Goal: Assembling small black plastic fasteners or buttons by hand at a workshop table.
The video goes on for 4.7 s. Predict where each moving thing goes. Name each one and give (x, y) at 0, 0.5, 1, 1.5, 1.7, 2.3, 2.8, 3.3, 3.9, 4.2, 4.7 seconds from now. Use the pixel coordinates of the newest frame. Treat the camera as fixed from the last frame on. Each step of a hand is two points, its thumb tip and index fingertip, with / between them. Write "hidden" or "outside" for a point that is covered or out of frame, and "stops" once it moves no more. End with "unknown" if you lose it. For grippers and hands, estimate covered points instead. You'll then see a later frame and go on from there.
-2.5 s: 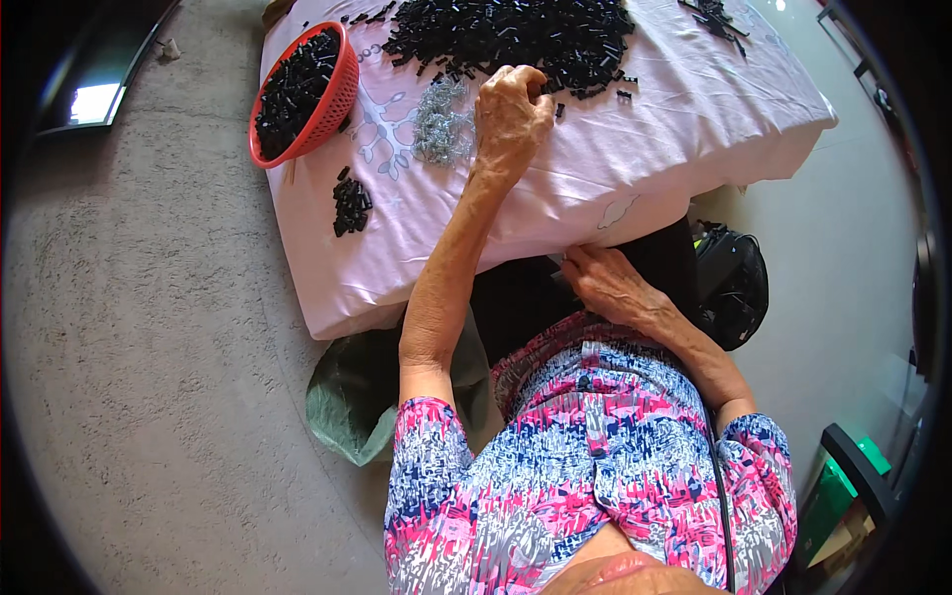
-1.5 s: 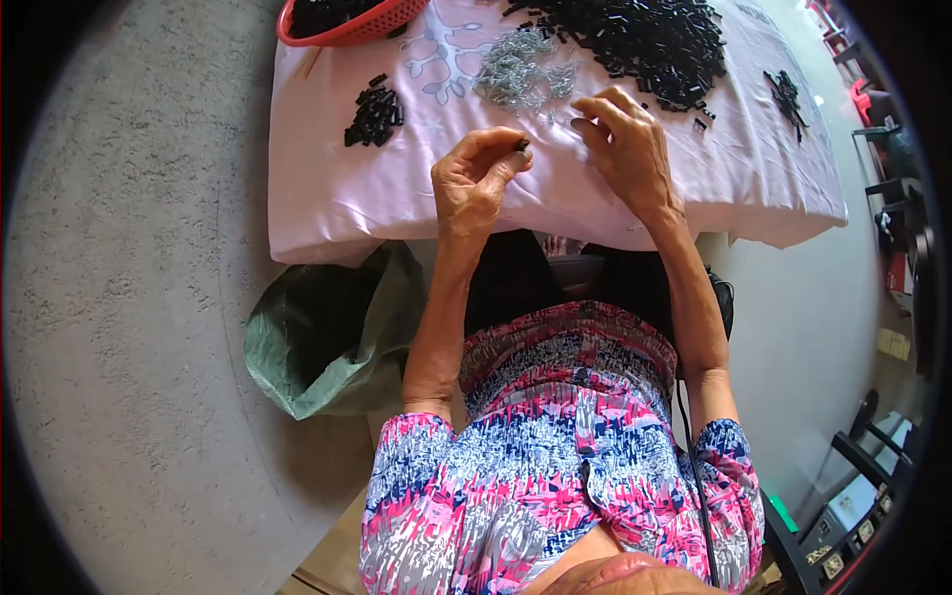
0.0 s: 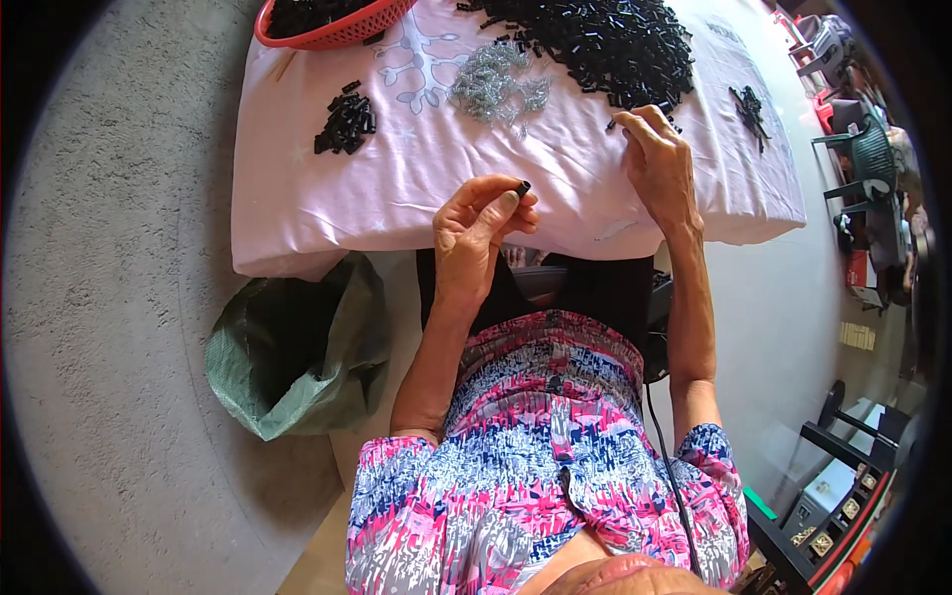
black plastic fastener barrel: (522, 189) (532, 191) (548, 207) (560, 222) (559, 227) (560, 234) (565, 238) (566, 249) (566, 258) (568, 284) (564, 286)
black plastic fastener plunger: (611, 125) (617, 127) (580, 214) (577, 226) (579, 231) (578, 237) (577, 241) (574, 251) (571, 269) (566, 294) (564, 296)
left hand: (506, 196)/(514, 181) (516, 197)/(526, 181) (533, 214)/(541, 198) (550, 229)/(556, 215) (555, 235)/(557, 219) (559, 243)/(561, 225) (560, 246)/(562, 228) (563, 256)/(565, 243) (564, 263)/(571, 240) (557, 278)/(555, 233) (555, 282)/(558, 249)
right hand: (631, 138)/(619, 120) (625, 131)/(620, 122) (590, 223)/(586, 206) (583, 239)/(581, 221) (582, 245)/(584, 226) (583, 250)/(581, 234) (585, 253)/(582, 238) (586, 262)/(581, 248) (571, 283)/(582, 255) (558, 304)/(572, 253) (553, 315)/(565, 267)

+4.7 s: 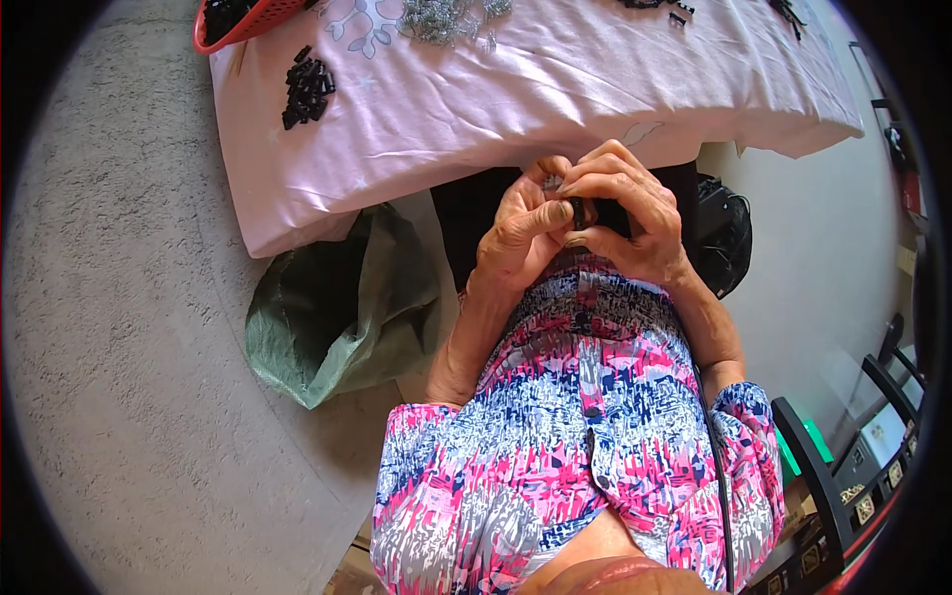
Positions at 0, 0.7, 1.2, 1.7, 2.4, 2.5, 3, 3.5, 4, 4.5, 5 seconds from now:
black plastic fastener barrel: (577, 213) (573, 215) (279, 82) hidden hidden hidden hidden hidden hidden hidden hidden
black plastic fastener barrel: hidden hidden hidden hidden hidden hidden hidden (498, 49) (496, 52) (452, 55) (466, 55)
left hand: (564, 210)/(568, 169) (555, 214)/(557, 166) (272, 94)/(272, 96) (288, 74)/(287, 72) outside outside outside (507, 53)/(499, 41) (503, 62)/(488, 34) (469, 59)/(446, 51) (480, 57)/(468, 46)
right hand: (566, 250)/(574, 191) (562, 239)/(568, 187) (590, 186)/(592, 176) (565, 205)/(568, 196) (556, 224)/(555, 214) (557, 224)/(557, 215) (563, 224)/(563, 214) (573, 194)/(575, 186) outside (523, 36)/(516, 26) (528, 51)/(529, 37)

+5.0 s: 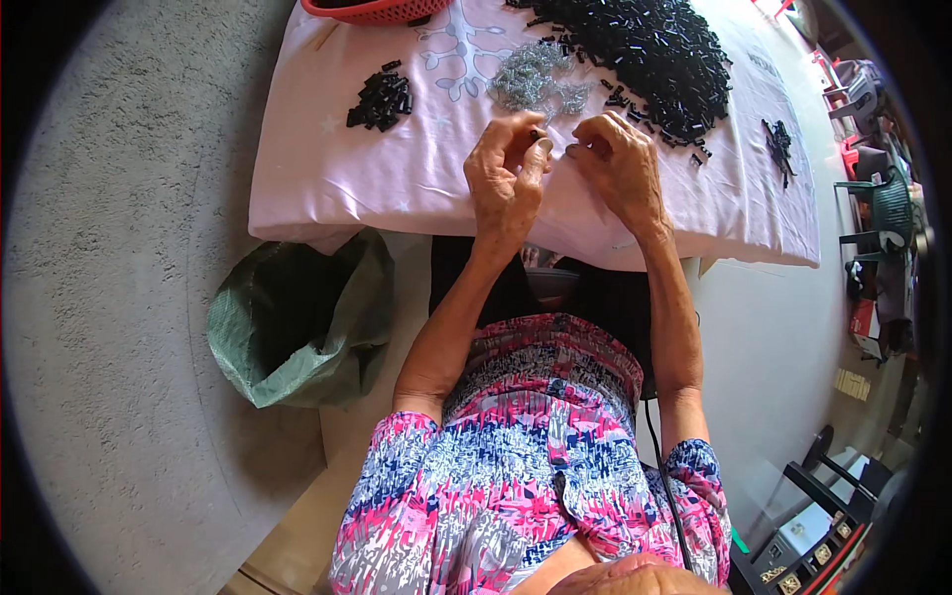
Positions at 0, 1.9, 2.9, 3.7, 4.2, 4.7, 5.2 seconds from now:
black plastic fastener barrel: (535, 135) hidden hidden (550, 157) (574, 212) (577, 230) (553, 223)
small metal spring: hidden (581, 135) (579, 140) (591, 176) (584, 208) hidden hidden
left hand: (545, 141)/(541, 128) (567, 134)/(570, 131) (570, 141)/(559, 132) (537, 165)/(541, 143) (555, 216)/(561, 200) (566, 235)/(567, 222) (534, 224)/(546, 212)
right hand: (577, 150)/(582, 138) (590, 142)/(584, 130) (589, 142)/(586, 132) (602, 184)/(602, 172) (593, 224)/(594, 208) (592, 246)/(594, 226) (711, 193)/(715, 183)

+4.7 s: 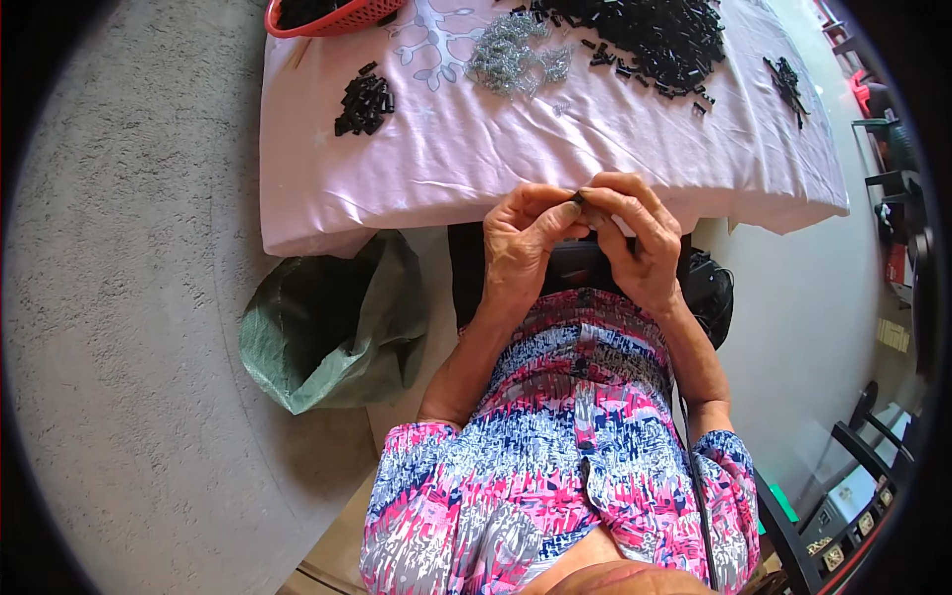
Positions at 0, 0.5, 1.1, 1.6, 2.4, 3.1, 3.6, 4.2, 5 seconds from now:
black plastic fastener barrel: (577, 199) (552, 196) (562, 206) (586, 221) (595, 248) (587, 257) (588, 276) (585, 275) (336, 92)
black plastic fastener plunger: hidden hidden (671, 152) (607, 225) (604, 249) (594, 269) (587, 287) (584, 282) hidden
left hand: (566, 207)/(566, 193) (532, 200)/(543, 186) (549, 214)/(556, 194) (571, 223)/(581, 207) (587, 254)/(594, 239) (581, 263)/(576, 231) (578, 273)/(578, 242) (571, 272)/(576, 246) (332, 96)/(330, 92)
right hand: (595, 215)/(592, 193) (720, 140)/(721, 128) (681, 160)/(681, 149) (615, 240)/(613, 220) (615, 261)/(614, 245) (593, 283)/(606, 252) (576, 302)/(591, 255) (580, 287)/(588, 258) (583, 267)/(590, 243)

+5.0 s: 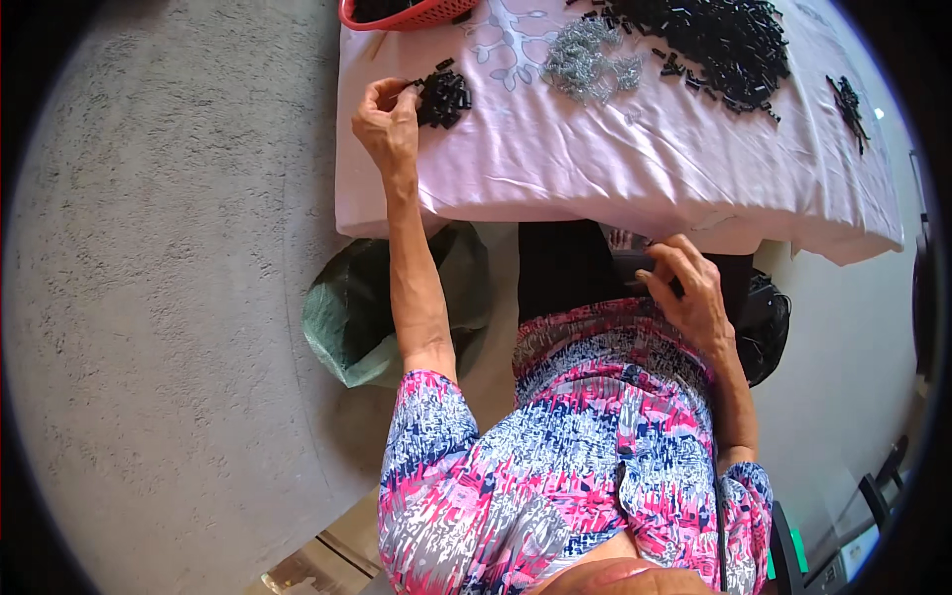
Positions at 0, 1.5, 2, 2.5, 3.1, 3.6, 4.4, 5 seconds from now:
black plastic fastener barrel: hidden hidden hidden hidden (557, 138) (600, 143) (640, 205) (650, 217)
small metal spring: hidden hidden hidden hidden (639, 113) (651, 124) (661, 197) (659, 213)
left hand: (412, 88)/(409, 84) (692, 70)/(697, 66) (707, 82)/(708, 72) (601, 121)/(601, 109) (560, 147)/(547, 134) (595, 145)/(597, 132) (618, 208)/(627, 194) (633, 224)/(639, 210)
right hand: (645, 276)/(654, 253) (632, 300)/(631, 279) (643, 293)/(638, 276) (690, 231)/(688, 223) (653, 114)/(650, 101) (663, 130)/(659, 116) (673, 205)/(665, 185) (673, 216)/(670, 201)

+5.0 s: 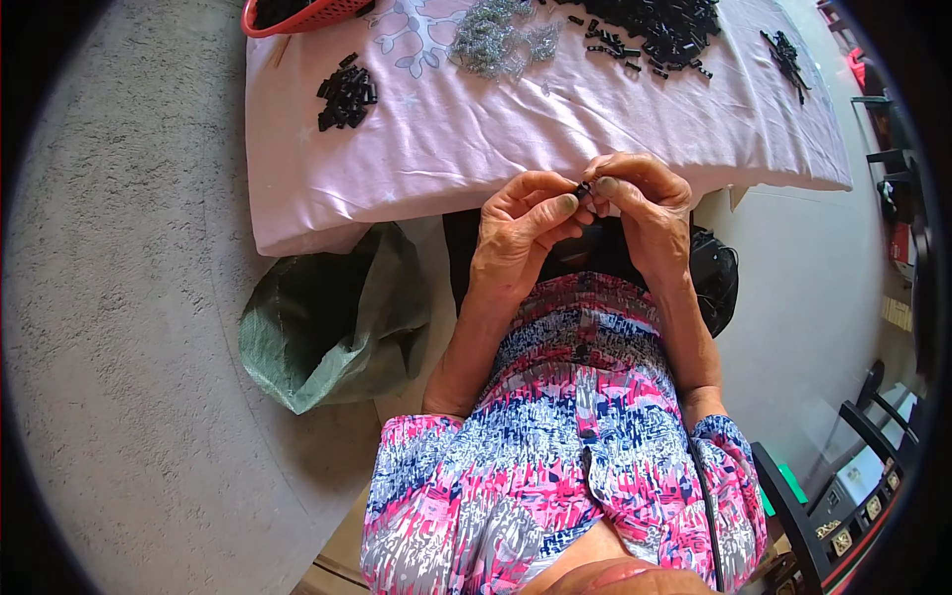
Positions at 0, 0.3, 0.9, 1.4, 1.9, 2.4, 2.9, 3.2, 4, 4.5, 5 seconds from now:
black plastic fastener barrel: (580, 190) (579, 193) (567, 191) (557, 185) (576, 195) (579, 198) (580, 201) (581, 199) (585, 217) (591, 223) (593, 232)
black plastic fastener plunger: hidden hidden hidden (630, 70) (610, 205) (605, 197) (597, 202) (594, 201) (601, 218) (602, 223) (603, 234)
left hand: (562, 200)/(567, 184) (558, 200)/(565, 187) (544, 196)/(550, 186) (535, 191)/(546, 171) (550, 195)/(567, 182) (567, 206)/(575, 188) (571, 208)/(576, 189) (572, 208)/(576, 188) (586, 232)/(585, 210) (588, 236)/(588, 217) (590, 245)/(594, 225)
right hand: (605, 186)/(599, 170) (601, 189)/(594, 176) (618, 178)/(617, 165) (639, 70)/(632, 59) (619, 203)/(615, 190) (615, 210)/(607, 191) (610, 216)/(602, 199) (603, 213)/(598, 193) (611, 229)/(605, 214) (611, 233)/(607, 218) (613, 238)/(606, 229)

